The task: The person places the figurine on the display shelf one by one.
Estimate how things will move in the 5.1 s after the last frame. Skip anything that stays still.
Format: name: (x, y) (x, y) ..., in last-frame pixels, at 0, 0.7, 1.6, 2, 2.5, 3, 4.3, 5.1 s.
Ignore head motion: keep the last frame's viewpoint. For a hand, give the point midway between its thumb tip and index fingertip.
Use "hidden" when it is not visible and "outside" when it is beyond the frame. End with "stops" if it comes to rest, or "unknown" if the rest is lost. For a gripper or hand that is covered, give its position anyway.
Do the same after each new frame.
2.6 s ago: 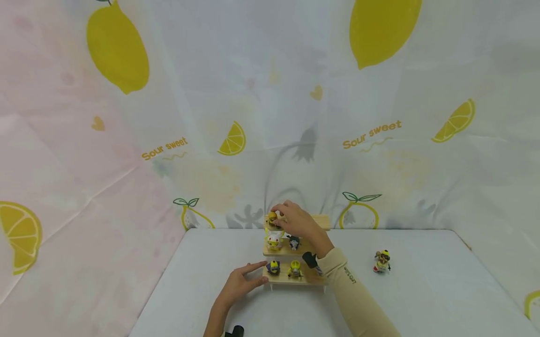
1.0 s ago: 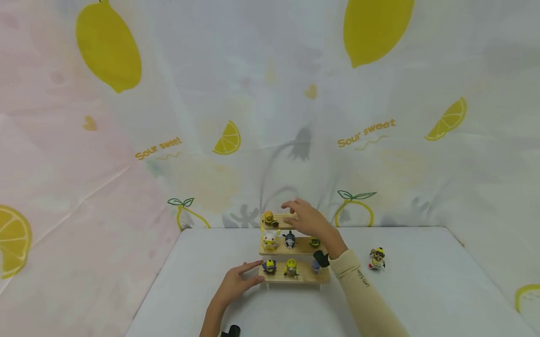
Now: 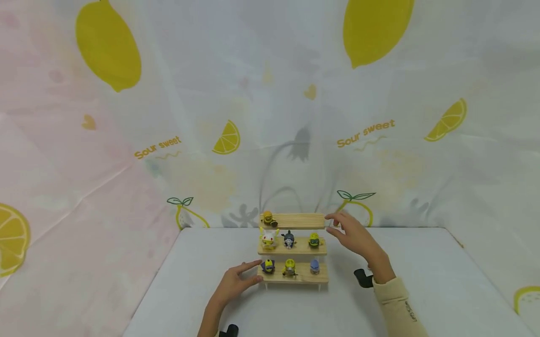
white and brown figurine with red feet: (374, 261) (374, 261) (374, 261) (374, 258) (375, 258) (374, 259) (363, 249) (340, 231)
right hand: (322, 225) (339, 240) (362, 254) (367, 254) (371, 261) (371, 261) (360, 248) (337, 226)

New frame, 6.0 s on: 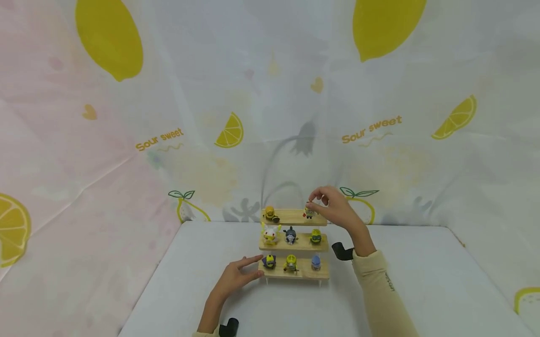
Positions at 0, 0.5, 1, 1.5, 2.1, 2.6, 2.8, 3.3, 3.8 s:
white and brown figurine with red feet: (309, 211) (295, 208) (288, 212) stops
right hand: (304, 205) (287, 203) (282, 206) (282, 208) (297, 209) (314, 215) (322, 219) (342, 237) (362, 257)

